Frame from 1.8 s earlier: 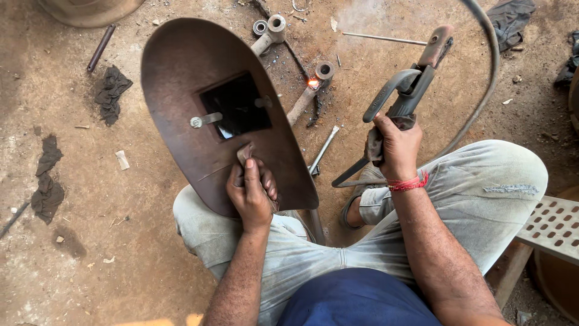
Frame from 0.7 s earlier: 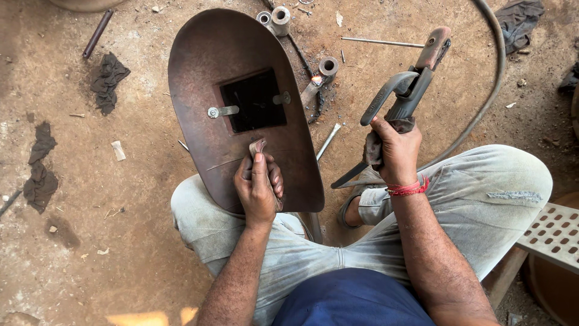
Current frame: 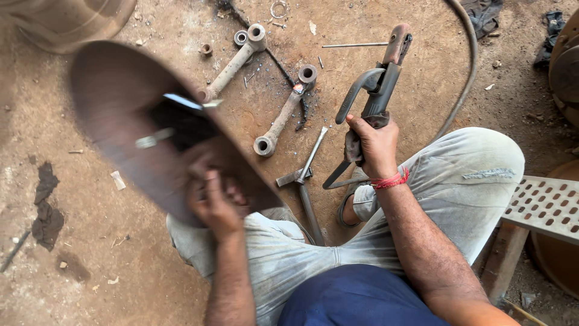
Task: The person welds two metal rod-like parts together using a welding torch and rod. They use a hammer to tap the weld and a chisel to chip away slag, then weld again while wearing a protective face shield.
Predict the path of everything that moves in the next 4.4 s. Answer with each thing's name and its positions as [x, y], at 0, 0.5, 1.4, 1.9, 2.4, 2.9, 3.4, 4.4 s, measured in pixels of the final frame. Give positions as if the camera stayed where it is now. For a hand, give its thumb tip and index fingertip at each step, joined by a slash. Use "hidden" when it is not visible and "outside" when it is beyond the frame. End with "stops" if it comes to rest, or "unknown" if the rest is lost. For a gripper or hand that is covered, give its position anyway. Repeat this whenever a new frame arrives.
brown welding face shield: [167, 136] [58, 234] [207, 265] hidden hidden hidden hidden hidden
welding electrode holder with rod: [380, 93] [390, 92] [451, 55] [453, 79] [459, 81] [463, 86] [462, 73] [447, 69]
steel chisel: [313, 154] [313, 154] [313, 154] [313, 154] [313, 154] [313, 154] [321, 138] [260, 154]
dark grip rag: [355, 145] [360, 139] [419, 109] [419, 118] [421, 119] [434, 123] [425, 128] [414, 129]
left hand: [208, 174]/[208, 162] [99, 227]/[116, 230] [242, 230]/[243, 237] [244, 242]/[243, 246] [186, 131]/[180, 129] [299, 183]/[290, 184] [317, 166]/[306, 159] [256, 177]/[251, 176]
right hand: [350, 117]/[359, 126] [360, 112]/[366, 118] [423, 71]/[422, 81] [430, 80]/[429, 89] [438, 82]/[433, 90] [451, 89]/[443, 102] [435, 92]/[429, 96] [420, 92]/[412, 99]

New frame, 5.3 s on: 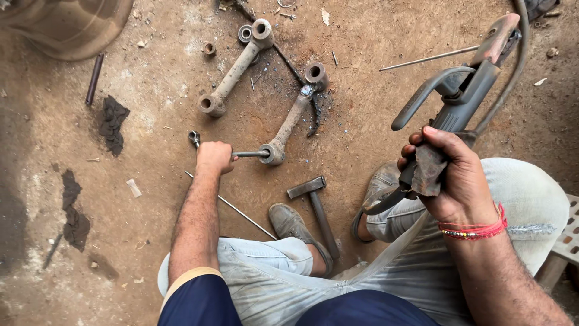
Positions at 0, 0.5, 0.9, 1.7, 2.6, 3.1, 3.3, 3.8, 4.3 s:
steel chisel: [244, 154] [244, 154] [238, 146] [280, 168] [322, 181] [320, 176] [287, 166] [274, 169] [288, 172]
welded metal link arm: [293, 115] [289, 113] [286, 109] [303, 117] [321, 129] [319, 130] [320, 129] [321, 129] [328, 130]
dark grip rag: [427, 169] [423, 171] [422, 171] [423, 169] [437, 168] [439, 165] [437, 166] [433, 167] [432, 170]
left hand: [236, 161]/[222, 159] [237, 156]/[224, 152] [229, 151]/[218, 147] [297, 175]/[296, 180] [330, 182]/[339, 194] [327, 175]/[328, 183] [292, 176]/[287, 175] [268, 165]/[263, 160] [289, 179]/[288, 180]
right hand: [432, 130]/[423, 138] [428, 132]/[418, 140] [428, 132]/[419, 139] [428, 129]/[422, 135] [436, 129]/[431, 130] [437, 127]/[433, 126] [437, 126]/[432, 128] stops

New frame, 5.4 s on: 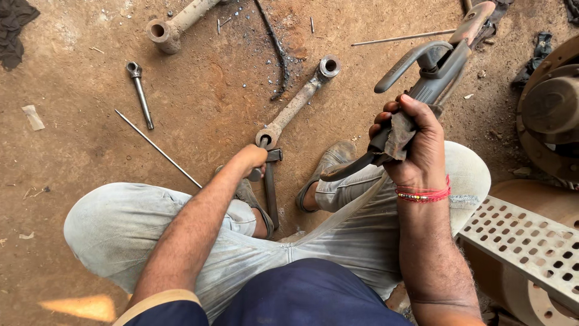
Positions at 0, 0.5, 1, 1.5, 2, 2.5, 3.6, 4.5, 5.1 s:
welding electrode holder with rod: [434, 86] [434, 81] [433, 75] [434, 74] [435, 77] [435, 79] [433, 77] [427, 77] [418, 79]
steel chisel: [261, 154] [275, 160] [285, 159] [287, 161] [279, 155] [280, 159] [279, 158] [290, 161] [275, 67]
welded metal link arm: [297, 103] [300, 102] [303, 108] [304, 107] [300, 104] [301, 106] [300, 105] [303, 109] [283, 63]
left hand: [265, 157]/[269, 161] [280, 143]/[281, 147] [296, 157]/[295, 165] [297, 157]/[299, 166] [291, 153]/[292, 156] [291, 157]/[293, 167] [294, 158]/[294, 164] [301, 153]/[297, 160] [278, 101]/[272, 98]
right hand: [407, 98]/[402, 102] [407, 98]/[403, 100] [406, 99]/[401, 100] [408, 99]/[402, 100] [408, 99]/[403, 100] [407, 101]/[402, 102] [406, 99]/[401, 100] [405, 99]/[400, 103] [395, 97]/[391, 101]

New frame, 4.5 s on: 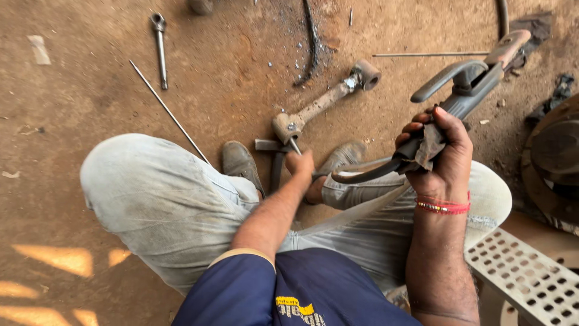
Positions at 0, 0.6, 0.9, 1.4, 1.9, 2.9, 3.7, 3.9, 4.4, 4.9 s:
welding electrode holder with rod: [469, 95] [459, 95] [470, 106] [463, 102] [455, 102] [452, 116] [456, 105] stops
steel chisel: [298, 150] [305, 52] [277, 39] [263, 20] [274, 48] [256, 25] [255, 102] [284, 109] [298, 125] [304, 128]
welded metal link arm: [324, 101] [317, 50] [318, 41] [319, 41] [317, 40] [318, 44] stops
dark grip rag: [429, 147] [418, 145] [417, 149] [415, 155] [412, 153] [407, 168] [408, 157] [411, 155] [414, 153] [414, 151]
left hand: [311, 145]/[305, 151] [301, 88]/[295, 84] [284, 57]/[277, 67] [256, 33]/[252, 32] [268, 57]/[261, 59] [239, 22]/[234, 20] [251, 106]/[237, 103] [279, 114]/[263, 113] [306, 124]/[307, 137] [309, 132]/[313, 148]
right hand: [441, 112]/[434, 115] [431, 108]/[426, 111] [438, 113]/[430, 118] [431, 120]/[423, 122] [426, 118]/[418, 120] [422, 133]/[412, 134] [425, 122]/[412, 128] [428, 120]/[418, 124] [428, 117]/[423, 120] [428, 117]/[422, 120]

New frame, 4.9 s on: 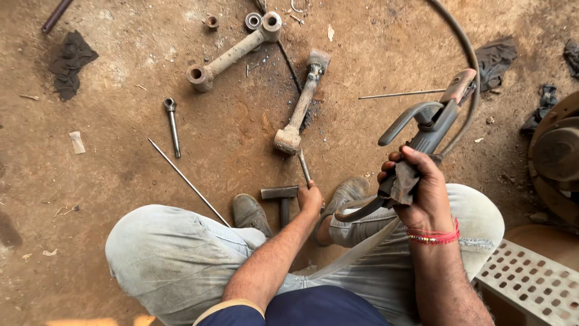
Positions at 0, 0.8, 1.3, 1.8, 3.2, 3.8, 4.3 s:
steel chisel: [306, 172] [308, 173] [309, 172] [309, 169] [295, 159] [254, 154] [258, 143]
welded metal link arm: [303, 101] [303, 101] [303, 101] [302, 102] [299, 99] [286, 89] [286, 89]
dark grip rag: [403, 183] [401, 184] [401, 185] [401, 186] [395, 187] [393, 188] [391, 183]
left hand: [311, 175]/[318, 189] [315, 178]/[322, 189] [316, 176]/[322, 188] [315, 171]/[323, 178] [297, 158]/[303, 161] [253, 145]/[263, 148] [264, 143]/[273, 146]
right hand: [408, 150]/[403, 153] [405, 152]/[402, 153] [406, 152]/[402, 155] [404, 152]/[401, 154] [401, 154]/[392, 159] [398, 154]/[390, 159] [395, 150]/[387, 154]

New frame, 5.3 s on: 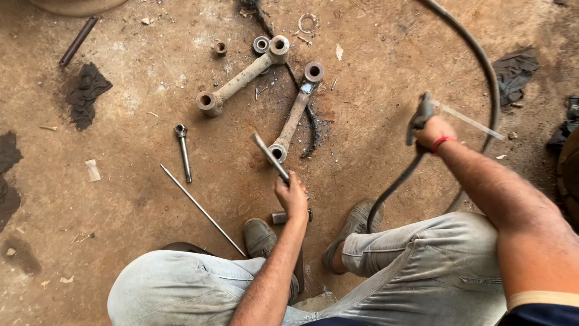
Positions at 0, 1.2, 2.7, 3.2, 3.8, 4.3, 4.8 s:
welding electrode holder with rod: [422, 116] [406, 135] stops
steel chisel: [274, 161] [308, 120] [323, 94] [327, 96] [326, 94] [328, 92] [325, 73]
dark grip rag: [422, 145] [309, 176] [334, 245] [331, 239] hidden hidden hidden
left hand: [293, 171]/[295, 171] [293, 142]/[302, 142] [333, 214]/[332, 195] [328, 211]/[330, 191] [331, 212]/[332, 191] [340, 216]/[337, 195] [341, 226]/[343, 202]
right hand: [414, 133]/[417, 128] [295, 133]/[284, 146] [330, 106]/[329, 98] [332, 109]/[329, 101] [330, 104]/[330, 96] [326, 92]/[325, 89] [328, 93]/[325, 85]

